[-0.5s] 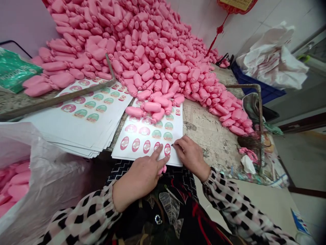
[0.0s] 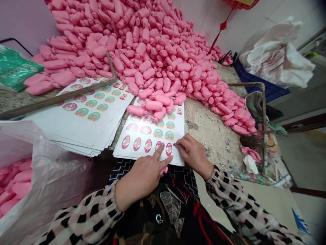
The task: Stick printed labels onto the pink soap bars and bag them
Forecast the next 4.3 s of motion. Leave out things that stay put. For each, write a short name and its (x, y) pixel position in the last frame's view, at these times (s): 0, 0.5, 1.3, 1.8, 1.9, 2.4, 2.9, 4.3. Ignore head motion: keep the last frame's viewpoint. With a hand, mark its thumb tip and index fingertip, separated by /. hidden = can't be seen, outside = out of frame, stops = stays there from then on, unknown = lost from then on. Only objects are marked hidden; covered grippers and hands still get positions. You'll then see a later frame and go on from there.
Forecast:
pink soap bar: (164, 170) (164, 170) (165, 170) (166, 170) (160, 164) (156, 156) (156, 157) hidden
oval pink printed label: (169, 149) (169, 149) (169, 149) (174, 143) (176, 142) (158, 157) (157, 157) hidden
left hand: (160, 170)/(172, 158) (161, 170)/(171, 158) (163, 168)/(174, 155) (164, 171)/(174, 157) (167, 165)/(170, 149) (148, 135)/(165, 139) (155, 138)/(166, 140) (113, 190)/(121, 168)
right hand: (178, 145)/(176, 146) (178, 147)/(176, 149) (173, 146)/(175, 150) (181, 141)/(182, 143) (182, 140)/(184, 142) (164, 153)/(167, 156) (164, 152)/(166, 155) (156, 127)/(154, 124)

